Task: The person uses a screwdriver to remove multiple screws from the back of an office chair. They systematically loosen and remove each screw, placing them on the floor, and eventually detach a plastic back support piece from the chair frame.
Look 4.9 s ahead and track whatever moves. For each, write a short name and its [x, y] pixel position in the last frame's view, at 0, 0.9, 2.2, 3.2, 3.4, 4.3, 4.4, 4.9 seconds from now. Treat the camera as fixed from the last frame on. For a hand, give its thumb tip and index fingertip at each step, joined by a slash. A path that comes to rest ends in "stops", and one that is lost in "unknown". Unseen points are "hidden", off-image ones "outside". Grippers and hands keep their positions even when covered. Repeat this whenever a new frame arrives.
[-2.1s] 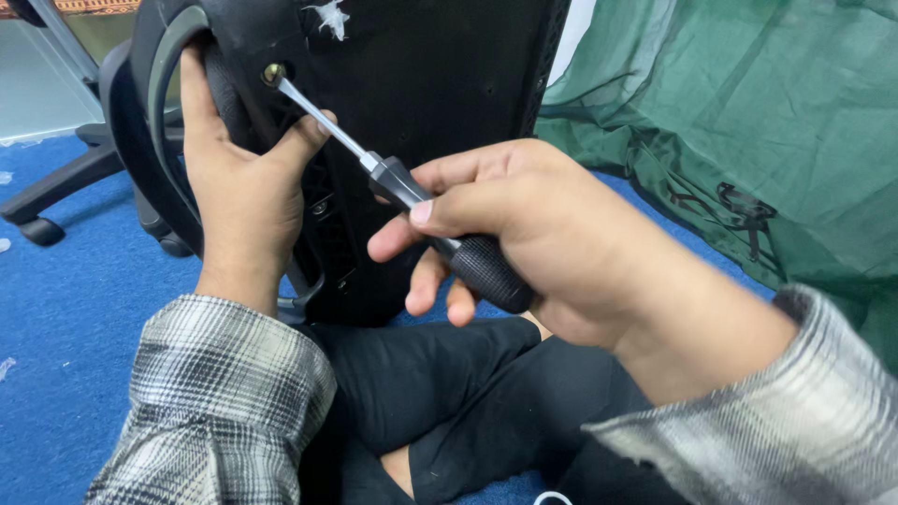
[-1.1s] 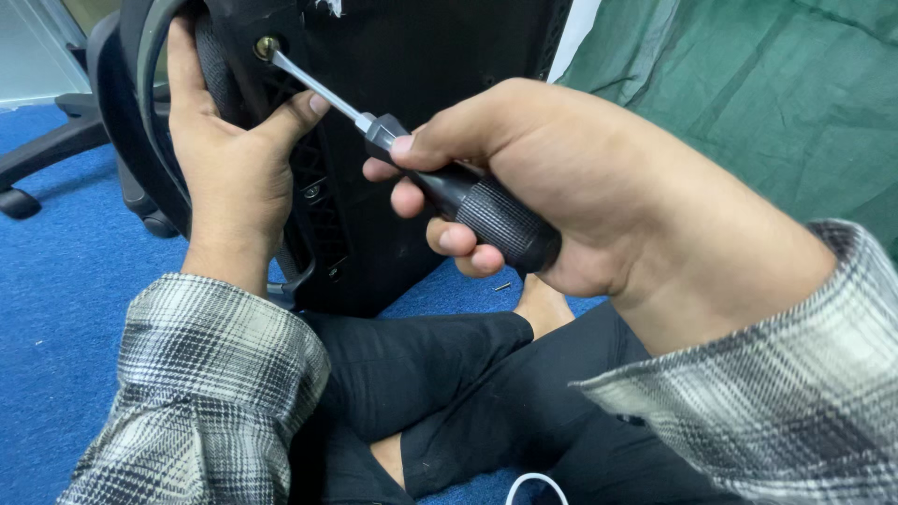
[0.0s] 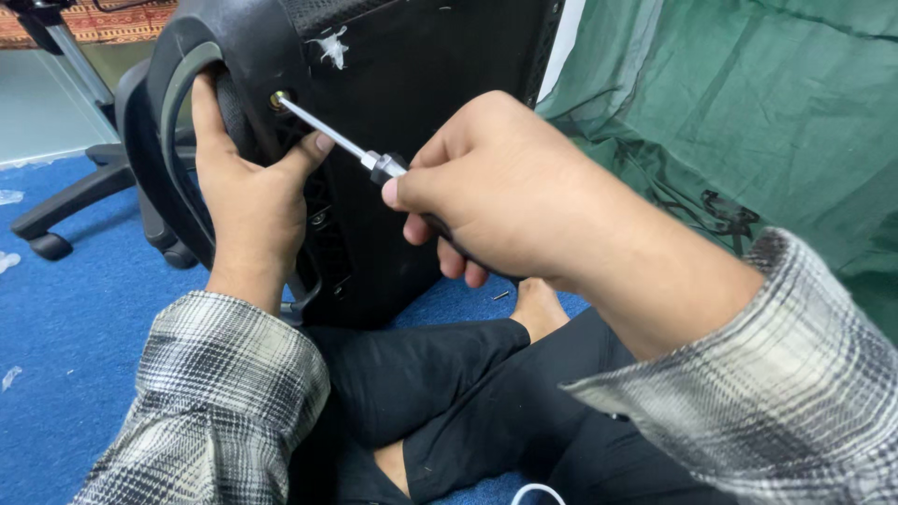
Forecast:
black-handled screwdriver: [397, 182] [397, 217] [394, 201] [381, 206] [380, 207] [384, 208] stops
brass screw: [279, 100] [290, 103] [270, 93] [282, 74] stops
left hand: [330, 137]/[218, 51] [338, 144]/[228, 59] [339, 159]/[268, 110] [351, 193]/[274, 155] [351, 192]/[274, 155] [351, 194]/[272, 148] stops
right hand: [397, 191]/[424, 235] [397, 192]/[381, 247] [351, 217]/[394, 257] [383, 184]/[327, 237] [392, 195]/[351, 243] [399, 198]/[362, 249] [391, 195]/[354, 247] [403, 202]/[370, 251]

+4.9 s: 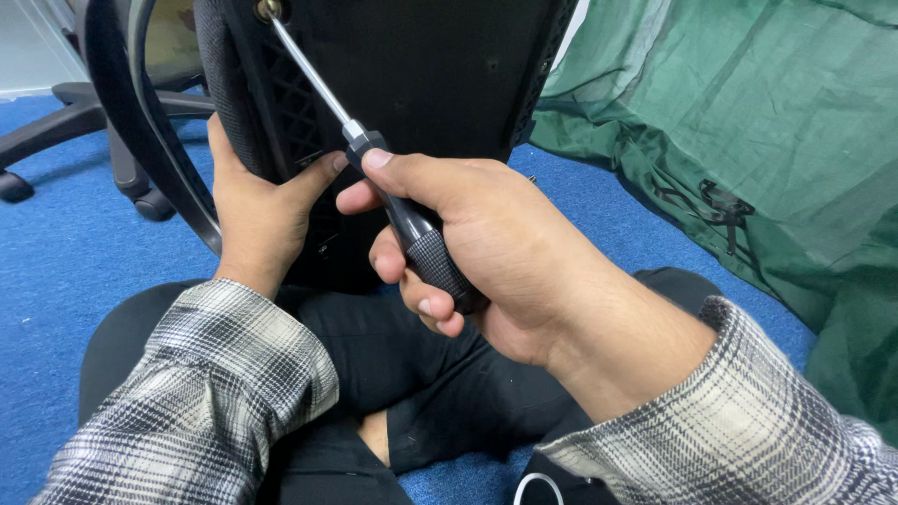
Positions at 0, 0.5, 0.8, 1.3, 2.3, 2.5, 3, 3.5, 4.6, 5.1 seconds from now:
black-handled screwdriver: [377, 166] [373, 154] [387, 127] [385, 137] [394, 138] [393, 138] [396, 138] [411, 118] [397, 134] [391, 137]
right hand: [392, 158]/[356, 210] [363, 129]/[327, 188] [366, 145]/[397, 155] [382, 154]/[389, 201] [398, 123]/[384, 176] [410, 108]/[377, 175] [415, 94]/[389, 165] [428, 83]/[415, 141] [396, 82]/[383, 155] [371, 122]/[372, 183]

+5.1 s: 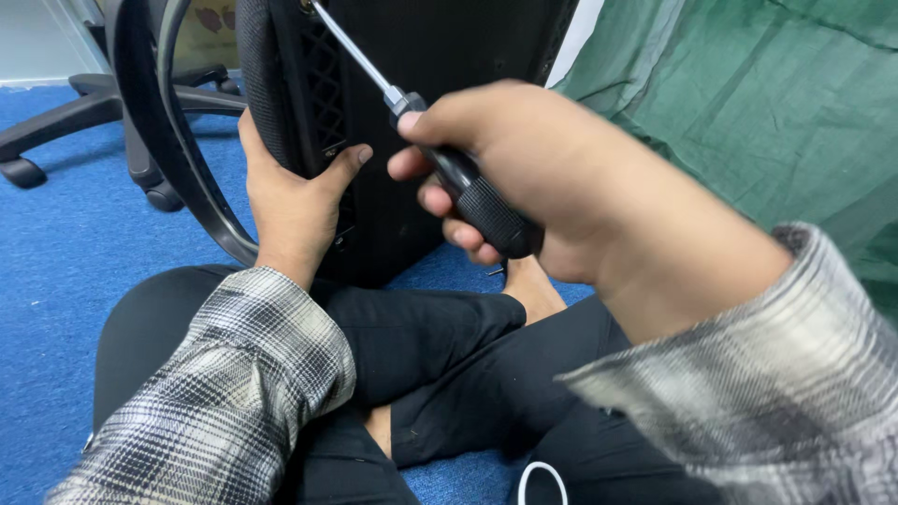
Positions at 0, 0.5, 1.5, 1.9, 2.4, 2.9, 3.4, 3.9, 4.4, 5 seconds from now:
black-handled screwdriver: [421, 129] [427, 120] [434, 121] [437, 114] [423, 133] [456, 118] [386, 10] outside [384, 33] [366, 16]
black office chair seat with armrests: [393, 77] [393, 76] [396, 78] [395, 80] [397, 79] [398, 78] [416, 77] [414, 73] [401, 80] [404, 86]
left hand: [366, 150]/[276, 88] [366, 150]/[282, 102] [366, 155]/[273, 100] [365, 157]/[272, 101] [365, 153]/[273, 98] [365, 153]/[274, 98] [367, 148]/[283, 96] [370, 148]/[284, 96] [363, 149]/[273, 98] [223, 17]/[285, 28]
right hand: [404, 114]/[400, 173] [401, 135]/[436, 162] [433, 124]/[436, 167] [447, 144]/[450, 158] [424, 134]/[416, 177] [435, 147]/[456, 177] [328, 10]/[333, 38] [326, 3]/[340, 22] [294, 43]/[359, 14] [280, 59]/[352, 40]

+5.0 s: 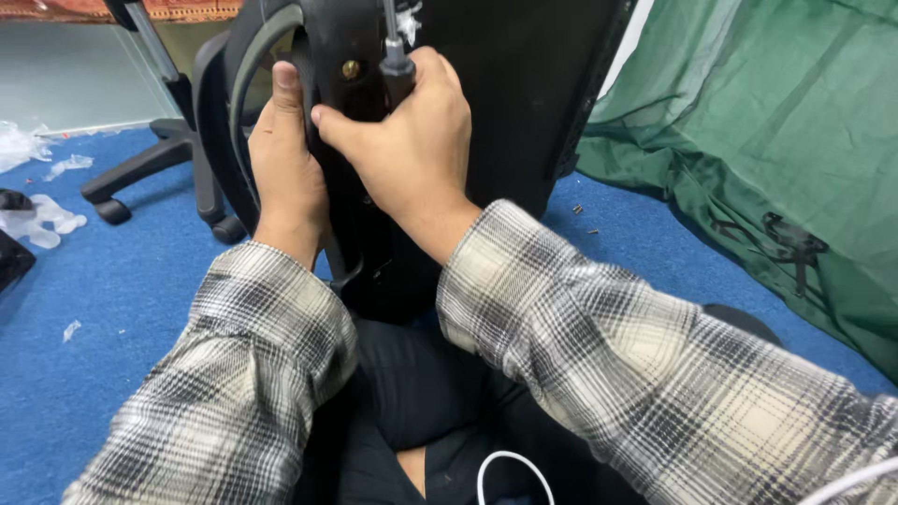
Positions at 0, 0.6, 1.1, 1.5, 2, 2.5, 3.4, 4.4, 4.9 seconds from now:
black-handled screwdriver: [397, 67] [426, 188] [427, 190] [402, 188] [416, 173] [425, 131] [431, 151] [437, 158] [443, 145]
black office chair seat with armrests: [435, 123] [416, 128] [426, 126] [416, 131] [420, 128] [404, 100] [434, 112] stops
brass screw: [351, 67] [351, 67] [351, 67] [351, 67] [351, 67] [347, 44] outside [342, 21] [350, 3]
left hand: [277, 78]/[330, 79] [264, 60]/[279, 71] [289, 83]/[303, 75] [268, 80]/[291, 93] [278, 70]/[299, 75] [309, 47]/[299, 49] [312, 51]/[302, 27] [318, 54]/[301, 32] [321, 58]/[303, 33]
right hand: [323, 111]/[386, 89] [412, 223]/[397, 199] [445, 202]/[410, 204] [411, 190]/[360, 173] [439, 193]/[400, 203] [455, 164]/[409, 162] [446, 162]/[442, 211] [447, 168]/[444, 215] [459, 116]/[414, 158]

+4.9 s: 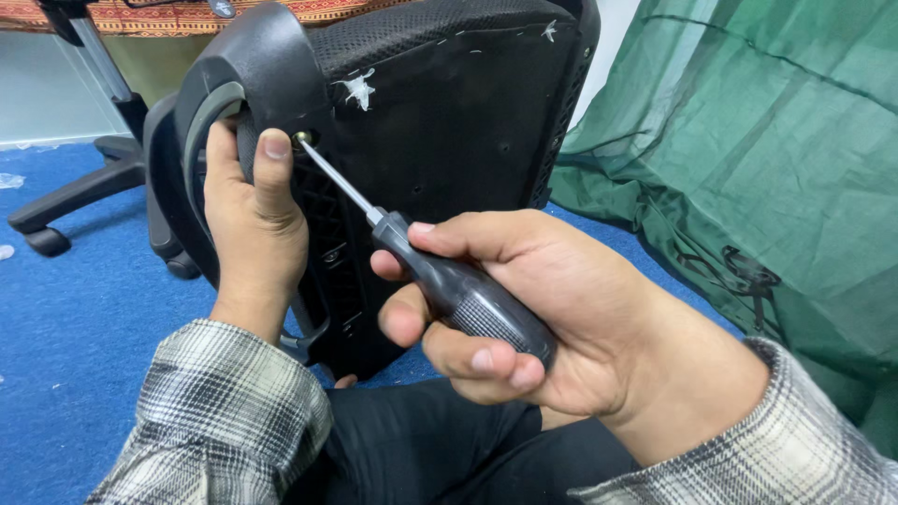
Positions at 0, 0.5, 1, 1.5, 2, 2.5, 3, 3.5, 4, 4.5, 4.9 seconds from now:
black-handled screwdriver: [410, 252] [410, 255] [430, 238] [391, 289] [394, 278] [392, 282] [390, 282] [405, 277] [397, 294] [408, 256] [402, 276]
left hand: [277, 140]/[259, 100] [280, 139]/[258, 95] [287, 143]/[286, 124] [284, 148]/[276, 108] [280, 141]/[285, 123] [284, 145]/[286, 123] [289, 147]/[288, 124] [288, 140]/[270, 107] [291, 147]/[279, 120] [281, 139]/[271, 128] [273, 140]/[270, 128]
right hand: [426, 221]/[379, 269] [423, 233]/[356, 277] [429, 255]/[427, 285] [407, 266]/[363, 312] [397, 252]/[346, 305] [399, 250]/[343, 308] [393, 251]/[344, 311] [372, 243]/[367, 313] [399, 254]/[400, 310] [372, 257]/[416, 302] [406, 249]/[388, 294]

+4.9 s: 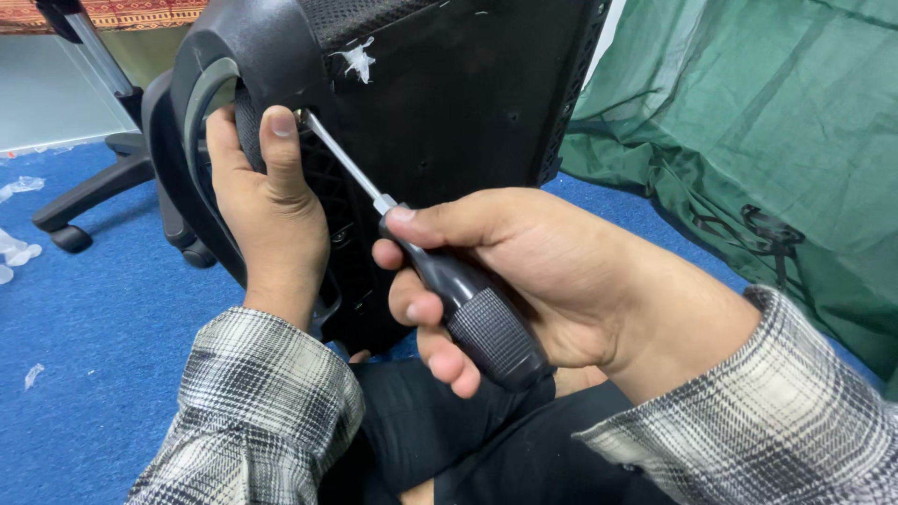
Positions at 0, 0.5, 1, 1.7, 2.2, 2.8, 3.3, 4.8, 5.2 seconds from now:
black-handled screwdriver: [418, 244] [405, 226] [402, 228] [411, 222] [414, 223] [384, 240] [402, 234] [405, 228] [398, 238]
left hand: [280, 109]/[276, 102] [265, 103]/[275, 119] [272, 114]/[272, 101] [265, 116]/[274, 92] [271, 110]/[274, 90] [269, 105]/[278, 103] [274, 109]/[280, 107] [267, 113]/[274, 114] [268, 109]/[277, 120]
right hand: [421, 216]/[404, 263] [372, 215]/[368, 271] [402, 206]/[381, 258] [416, 230]/[403, 271] [386, 194]/[361, 254] [393, 219]/[364, 252] [379, 203]/[373, 250] [378, 198]/[361, 272] [409, 228]/[363, 257]

